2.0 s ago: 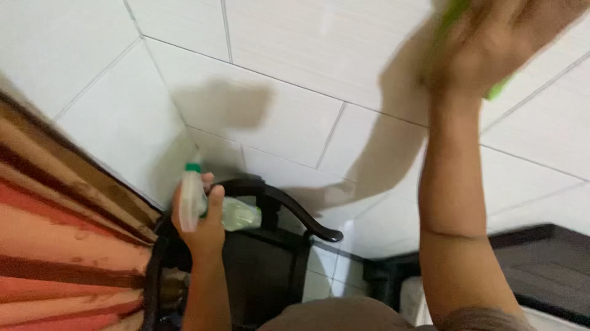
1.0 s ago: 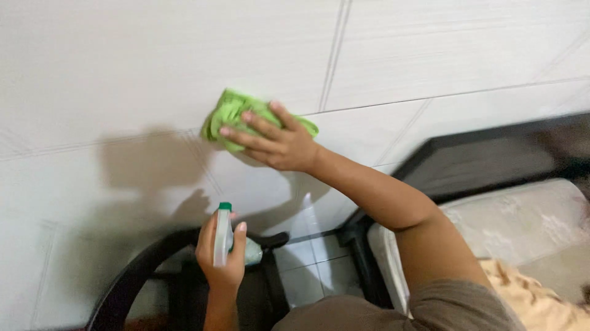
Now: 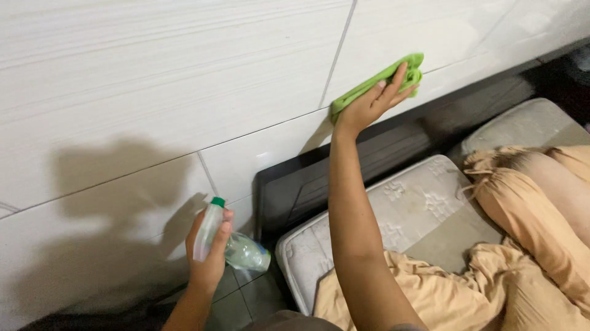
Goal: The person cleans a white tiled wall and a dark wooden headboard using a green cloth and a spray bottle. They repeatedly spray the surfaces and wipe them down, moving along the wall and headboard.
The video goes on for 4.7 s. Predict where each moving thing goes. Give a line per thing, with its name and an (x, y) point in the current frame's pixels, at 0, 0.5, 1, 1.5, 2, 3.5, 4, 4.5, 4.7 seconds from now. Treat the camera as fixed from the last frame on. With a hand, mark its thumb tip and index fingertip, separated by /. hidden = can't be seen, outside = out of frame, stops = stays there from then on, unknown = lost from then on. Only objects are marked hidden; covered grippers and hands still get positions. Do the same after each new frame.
green cloth: (380, 78) (53, 157) (181, 234) (334, 91) (391, 114) (399, 129) (362, 137) (270, 167) (271, 166)
clear spray bottle with green nozzle: (235, 246) (160, 297) outside (196, 277) (235, 245) (251, 223) (248, 222) (240, 216) (244, 217)
left hand: (228, 224)/(224, 205) (135, 290)/(133, 277) (108, 323)/(102, 313) (188, 259)/(184, 245) (234, 225)/(230, 213) (266, 218)/(261, 207) (261, 212)/(260, 205) (254, 209)/(252, 198) (256, 211)/(255, 200)
right hand: (381, 84)/(403, 64) (44, 198)/(16, 202) (202, 229)/(174, 253) (317, 108)/(326, 84) (402, 115)/(426, 92) (407, 131)/(406, 129) (366, 135)/(365, 140) (264, 184)/(270, 177) (264, 180)/(270, 175)

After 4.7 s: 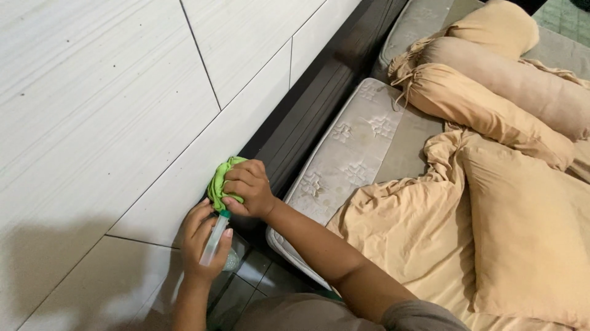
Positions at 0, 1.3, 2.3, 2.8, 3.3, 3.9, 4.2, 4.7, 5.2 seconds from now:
green cloth: (221, 180) (242, 178) (241, 175) (249, 179) (251, 183) (251, 183) (256, 180) (256, 209) (244, 203)
clear spray bottle with green nozzle: (219, 242) (223, 250) (203, 264) (207, 267) (207, 273) (211, 279) (211, 282) (216, 273) (222, 266)
left hand: (229, 230)/(222, 220) (220, 254)/(214, 231) (212, 260)/(213, 240) (219, 259)/(219, 245) (220, 264)/(223, 250) (224, 270)/(227, 263) (225, 271)/(229, 265) (232, 267)/(230, 258) (227, 261)/(225, 247)
right hand: (222, 197)/(224, 189) (233, 192)/(243, 182) (241, 195)/(238, 188) (248, 191)/(241, 185) (257, 197)/(269, 173) (253, 199)/(276, 176) (248, 185)/(285, 158) (248, 212)/(273, 194) (252, 211)/(250, 187)

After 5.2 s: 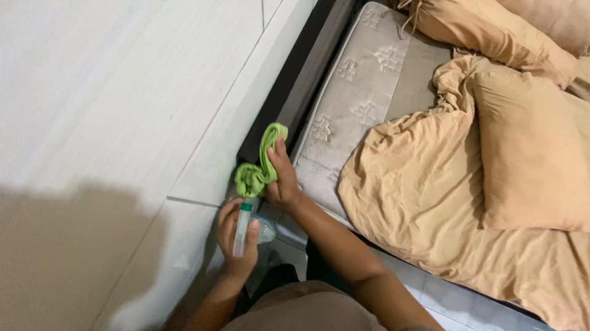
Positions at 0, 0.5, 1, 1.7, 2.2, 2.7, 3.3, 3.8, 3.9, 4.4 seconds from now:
green cloth: (262, 165) (268, 175) (335, 97) (295, 75) (248, 184) (225, 256) (202, 256) (265, 241) (268, 235) (263, 254)
clear spray bottle with green nozzle: (251, 228) (254, 241) (276, 270) (276, 272) (272, 287) (277, 319) outside outside outside outside
left hand: (255, 223)/(249, 210) (256, 242)/(246, 228) (289, 278)/(260, 266) (246, 261)/(241, 256) (240, 276)/(234, 277) (251, 318)/(246, 319) outside outside outside outside/(288, 330)
right hand: (270, 172)/(267, 148) (273, 206)/(266, 162) (324, 116)/(346, 86) (282, 105)/(292, 67) (264, 187)/(249, 190) (252, 252)/(236, 262) (229, 274)/(211, 275) (270, 249)/(260, 251) (274, 244)/(263, 248) (271, 270)/(259, 279)

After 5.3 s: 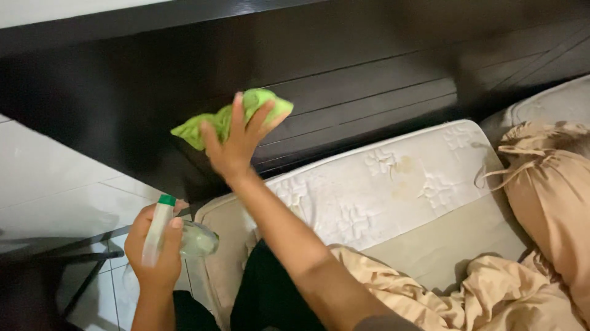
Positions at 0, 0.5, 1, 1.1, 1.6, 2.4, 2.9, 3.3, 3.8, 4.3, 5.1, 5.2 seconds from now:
green cloth: (229, 118) (370, 85) (361, 86) (351, 87) (351, 141) (400, 177) (383, 178) (394, 177) (383, 179) (345, 171) (342, 172) (335, 170)
clear spray bottle with green nozzle: (186, 236) (232, 221) (233, 224) (231, 232) (193, 264) (253, 244) (281, 218) (291, 211) (284, 213) (266, 213) (265, 221) (264, 222)
left hand: (178, 222)/(173, 211) (226, 205)/(219, 195) (231, 205)/(226, 194) (229, 211)/(225, 199) (190, 230)/(186, 229) (251, 222)/(243, 209) (278, 198)/(272, 185) (289, 192)/(283, 181) (282, 192)/(273, 181) (263, 192)/(251, 183) (259, 198)/(251, 191) (258, 199)/(250, 192)
right hand: (208, 126)/(239, 100) (375, 79)/(413, 72) (380, 96)/(388, 54) (372, 88)/(376, 54) (370, 124)/(367, 113) (361, 191)/(363, 171) (391, 186)/(398, 177) (411, 183)/(414, 178) (326, 181)/(327, 159) (407, 178)/(410, 167) (388, 172)/(387, 157) (388, 171)/(393, 161)

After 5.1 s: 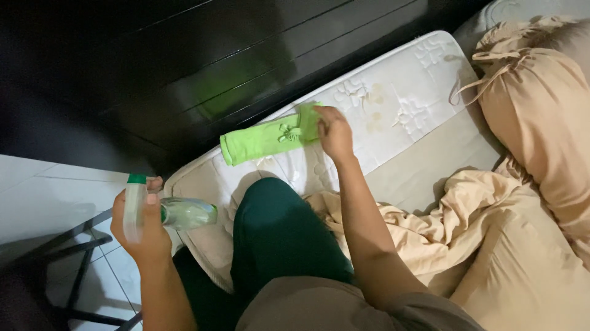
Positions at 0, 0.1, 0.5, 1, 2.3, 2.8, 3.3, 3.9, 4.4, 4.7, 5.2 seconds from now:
green cloth: (273, 136) (272, 136) (304, 131) (301, 126) (296, 126) (288, 130) (296, 127) outside (119, 67) outside outside
clear spray bottle with green nozzle: (170, 212) (169, 214) (166, 218) (166, 223) (168, 232) (169, 237) (147, 211) (49, 220) outside outside outside
left hand: (152, 192)/(144, 186) (152, 193)/(144, 187) (149, 198)/(141, 193) (152, 203)/(143, 199) (154, 209)/(149, 205) (153, 211)/(145, 209) (142, 164)/(136, 163) outside outside outside outside
right hand: (320, 125)/(314, 109) (325, 123)/(329, 111) (346, 121)/(352, 115) (284, 143)/(285, 132) (276, 150)/(271, 134) (283, 153)/(269, 135) (301, 124)/(304, 109) (155, 34)/(199, 3) (115, 86)/(102, 53) outside outside

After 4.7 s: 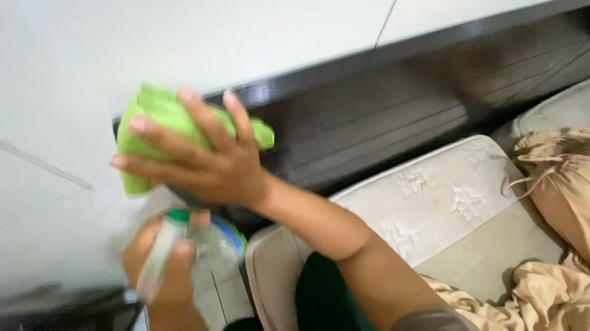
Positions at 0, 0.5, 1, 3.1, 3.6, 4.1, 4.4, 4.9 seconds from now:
green cloth: (175, 121) (440, 47) (400, 71) outside (398, 15) (469, 21) (318, 78) (386, 96)
clear spray bottle with green nozzle: (201, 244) (233, 172) (259, 146) (66, 215) (82, 198) (118, 225) (106, 209) (75, 205)
left hand: (187, 245)/(193, 220) (239, 178)/(253, 155) (254, 128)/(271, 119) outside/(39, 98) (12, 110)/(38, 82) (47, 166)/(60, 132) (7, 149)/(47, 120) (2, 115)/outside
right hand: (145, 162)/(137, 137) (446, 59)/(449, 38) (400, 74)/(398, 66) outside (352, 48)/(431, 17) outside (270, 120)/(334, 80) (360, 114)/(405, 90)

